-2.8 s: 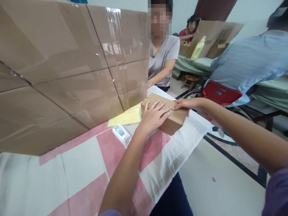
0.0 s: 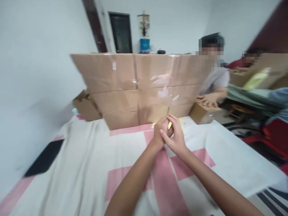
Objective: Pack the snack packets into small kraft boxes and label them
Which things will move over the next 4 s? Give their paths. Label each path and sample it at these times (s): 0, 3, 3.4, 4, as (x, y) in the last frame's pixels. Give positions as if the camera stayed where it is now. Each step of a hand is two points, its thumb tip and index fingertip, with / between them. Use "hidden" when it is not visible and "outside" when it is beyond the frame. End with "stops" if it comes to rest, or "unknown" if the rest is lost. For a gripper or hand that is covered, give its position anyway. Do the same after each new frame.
small kraft box with flaps: (88, 106) outside outside outside
pink and white soft packet: (77, 113) hidden (72, 139) (81, 138)
right hand: (161, 131)/(164, 119) (148, 203)/(144, 161) (146, 205)/(139, 167) (149, 213)/(153, 159)

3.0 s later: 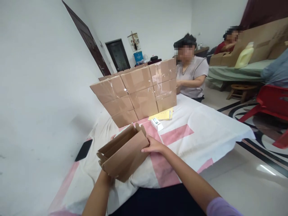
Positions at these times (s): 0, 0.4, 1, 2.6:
pink and white soft packet: hidden (97, 127) (101, 122) (113, 137)

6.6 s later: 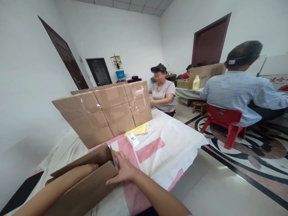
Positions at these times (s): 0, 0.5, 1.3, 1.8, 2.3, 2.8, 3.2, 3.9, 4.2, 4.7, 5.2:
small kraft box with flaps: (81, 185) (84, 181) (88, 178) (98, 178) (98, 177) (102, 174) (102, 175) (99, 177) stops
right hand: (106, 192)/(110, 150) (107, 193)/(110, 150) (110, 185)/(115, 148) (117, 169)/(113, 157) (117, 167)/(115, 156) (141, 140)/(139, 141) (133, 135)/(134, 136) (131, 134)/(133, 135) (132, 133)/(134, 134) (131, 134)/(133, 134) (132, 136)/(133, 136)

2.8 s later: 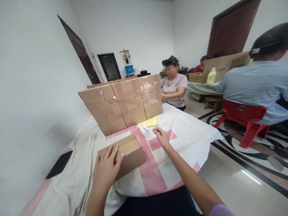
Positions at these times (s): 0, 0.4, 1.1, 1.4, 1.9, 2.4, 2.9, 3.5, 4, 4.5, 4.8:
right hand: (154, 131)/(153, 132) (145, 126)/(146, 127) (144, 126)/(145, 127) (144, 125)/(146, 126) (144, 125)/(145, 126) (145, 127)/(145, 128) (145, 129)/(146, 130) (149, 129)/(150, 132) (149, 130)/(152, 131) (147, 131)/(152, 130) (147, 132)/(152, 131)

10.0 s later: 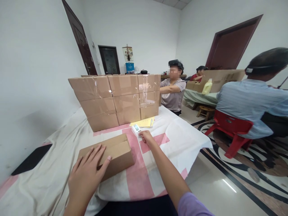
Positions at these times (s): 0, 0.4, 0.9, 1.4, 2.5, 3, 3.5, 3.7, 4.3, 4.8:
small sealing sticker: hidden hidden hidden (137, 148) (113, 135) (111, 136) (112, 138) (110, 142) hidden hidden
right hand: (138, 132)/(138, 133) (138, 133)/(139, 134) (139, 134)/(139, 137) (138, 151)/(137, 151) (112, 144)/(111, 136) (110, 142)/(113, 141) (111, 142)/(113, 141) (113, 143)/(111, 141) (115, 145)/(102, 133) (114, 147)/(103, 133)

